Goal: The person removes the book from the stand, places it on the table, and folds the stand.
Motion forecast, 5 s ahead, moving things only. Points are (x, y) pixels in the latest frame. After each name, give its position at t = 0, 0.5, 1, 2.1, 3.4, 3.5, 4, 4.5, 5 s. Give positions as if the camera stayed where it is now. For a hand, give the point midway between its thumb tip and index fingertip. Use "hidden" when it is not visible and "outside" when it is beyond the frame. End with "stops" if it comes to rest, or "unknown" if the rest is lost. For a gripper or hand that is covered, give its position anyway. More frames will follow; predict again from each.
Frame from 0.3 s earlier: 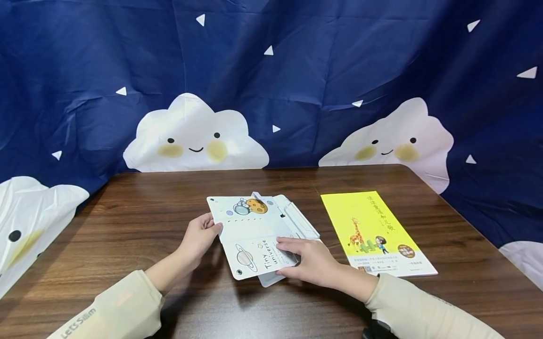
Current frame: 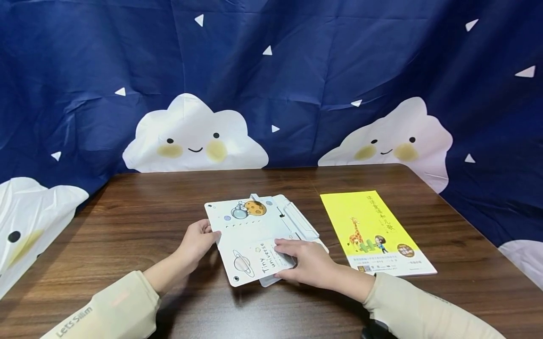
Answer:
left hand: (227, 229) (225, 239) (224, 243) (223, 246) (225, 242) (225, 241) (227, 235) (229, 229) (229, 226)
right hand: (281, 262) (280, 265) (279, 267) (303, 232) (315, 233) (315, 233) (316, 235) (317, 239) (315, 241)

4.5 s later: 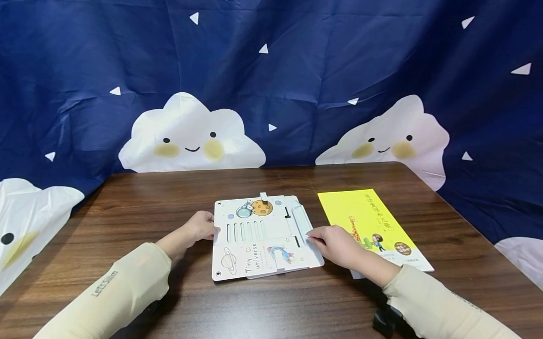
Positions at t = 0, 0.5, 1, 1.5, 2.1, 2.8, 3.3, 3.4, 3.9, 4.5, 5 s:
right hand: (314, 238) (312, 240) (307, 236) (305, 241) (301, 249) (284, 260) (280, 259) (280, 259) (277, 247) (273, 189) (272, 190)

